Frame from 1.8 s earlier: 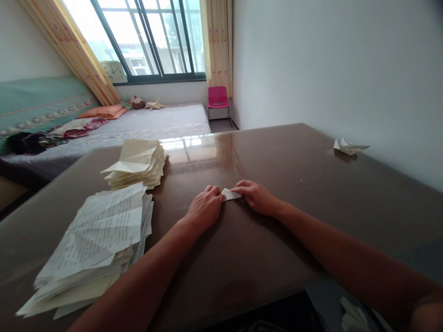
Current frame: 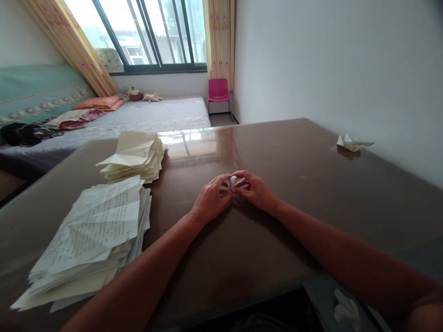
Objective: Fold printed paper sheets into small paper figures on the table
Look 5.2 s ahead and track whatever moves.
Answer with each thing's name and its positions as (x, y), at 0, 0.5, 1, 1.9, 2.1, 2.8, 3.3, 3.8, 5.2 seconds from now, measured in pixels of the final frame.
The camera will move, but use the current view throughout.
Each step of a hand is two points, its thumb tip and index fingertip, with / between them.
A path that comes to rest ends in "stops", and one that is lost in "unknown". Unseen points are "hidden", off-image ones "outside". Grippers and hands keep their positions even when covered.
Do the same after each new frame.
left hand: (232, 192)/(233, 178) (235, 195)/(231, 181) (232, 194)/(235, 177) (226, 192)/(227, 186) (231, 194)/(231, 180) (234, 188)/(230, 182) (238, 192)/(236, 186) (241, 198)/(234, 190) (222, 178)/(221, 179)
right hand: (233, 190)/(232, 178) (234, 192)/(231, 181) (236, 191)/(233, 178) (242, 191)/(241, 186) (243, 191)/(242, 187) (244, 188)/(240, 180) (235, 188)/(240, 191) (237, 183)/(239, 189) (243, 177)/(243, 176)

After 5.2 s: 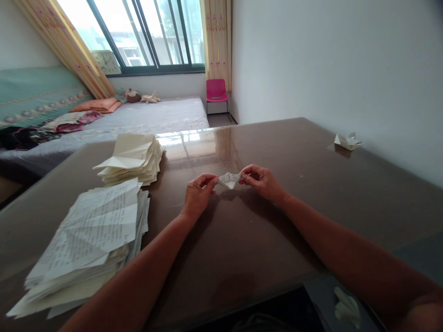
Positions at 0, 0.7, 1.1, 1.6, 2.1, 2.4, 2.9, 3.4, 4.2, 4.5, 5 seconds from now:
small printed paper boat: (230, 181) (235, 182) (234, 184) (235, 190) (234, 188) (230, 188) (232, 185) (230, 183) (230, 186) stops
left hand: (220, 179)/(219, 180) (223, 187)/(223, 188) (223, 189)/(225, 188) (225, 190)/(226, 190) (220, 190)/(219, 190) (222, 188)/(219, 188) (233, 189)/(229, 187) (231, 188)/(228, 187) (230, 190)/(227, 189) (230, 188)/(229, 189) (227, 196)/(227, 183)
right hand: (241, 177)/(241, 177) (242, 197)/(236, 171) (241, 190)/(237, 172) (239, 194)/(238, 190) (239, 198)/(236, 190) (238, 189)/(238, 189) (236, 189)/(235, 177) (235, 186)/(237, 180) (235, 189)/(238, 186) (236, 188)/(235, 186) (238, 192)/(235, 185)

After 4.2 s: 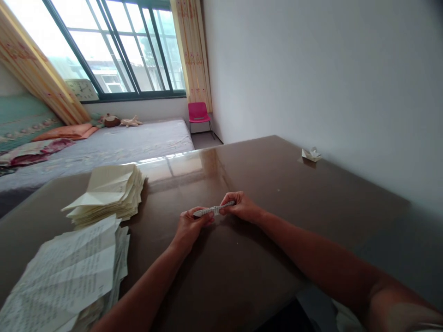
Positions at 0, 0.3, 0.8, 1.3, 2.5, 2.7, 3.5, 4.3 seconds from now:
small printed paper boat: (215, 210) (216, 210) (217, 212) (220, 218) (227, 218) (227, 220) hidden (304, 157)
left hand: (215, 215)/(213, 214) (214, 213)/(214, 214) (213, 221)/(213, 207) (209, 222)/(208, 216) (210, 210)/(208, 203) (209, 209)/(207, 204) (212, 211)/(209, 206) (211, 212)/(209, 207)
right hand: (220, 214)/(222, 210) (221, 212)/(220, 209) (223, 216)/(220, 208) (231, 209)/(233, 204) (228, 218)/(225, 211) (231, 221)/(229, 212) unknown

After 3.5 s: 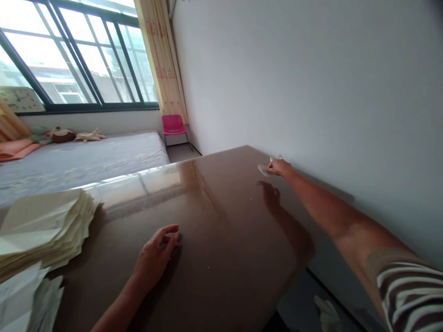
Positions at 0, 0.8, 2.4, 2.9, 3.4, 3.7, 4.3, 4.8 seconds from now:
creased white printed paper sheet: (14, 300) hidden hidden (182, 218) (187, 221) stops

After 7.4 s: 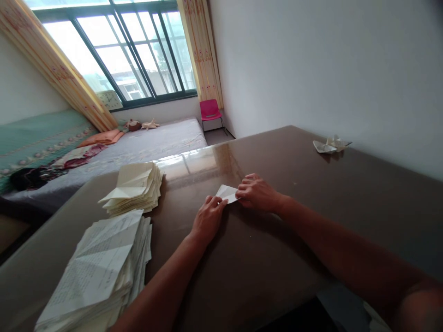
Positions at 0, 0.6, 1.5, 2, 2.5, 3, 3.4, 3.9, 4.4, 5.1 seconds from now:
left hand: (226, 208)/(230, 203) (221, 207)/(221, 196) (225, 211)/(228, 205) (227, 212)/(229, 205) (228, 218)/(226, 205) (230, 218)/(230, 205) (228, 219)/(229, 207) (227, 219)/(228, 206) (227, 218)/(227, 207) (220, 210)/(224, 209)
right hand: (241, 201)/(240, 201) (239, 196)/(243, 201) (239, 195)/(237, 191) (238, 195)/(237, 194) (238, 195)/(237, 193) (240, 195)/(237, 192) (221, 216)/(215, 204) (234, 230)/(229, 202) (236, 212)/(233, 196) (230, 205)/(226, 190)

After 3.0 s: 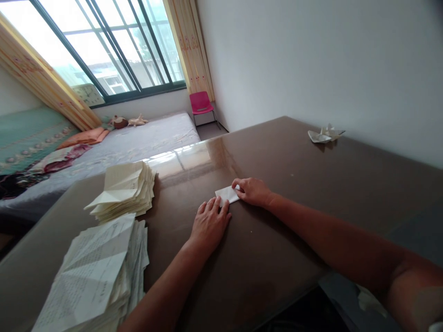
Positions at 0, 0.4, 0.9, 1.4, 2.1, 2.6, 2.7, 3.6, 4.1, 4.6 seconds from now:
left hand: (229, 214)/(229, 202) (228, 216)/(227, 204) (226, 216)/(226, 202) (226, 215)/(226, 203) (218, 208)/(222, 206) (215, 205)/(217, 200) (212, 204)/(217, 199) (225, 214)/(232, 211) (223, 221)/(231, 217) (222, 221)/(229, 219)
right hand: (238, 191)/(235, 188) (220, 214)/(213, 201) (234, 227)/(228, 198) (235, 209)/(231, 193) (228, 201)/(223, 186) (230, 192)/(228, 194) (229, 190)/(228, 193) (243, 202)/(232, 203) (236, 200)/(235, 201) (232, 198)/(237, 197)

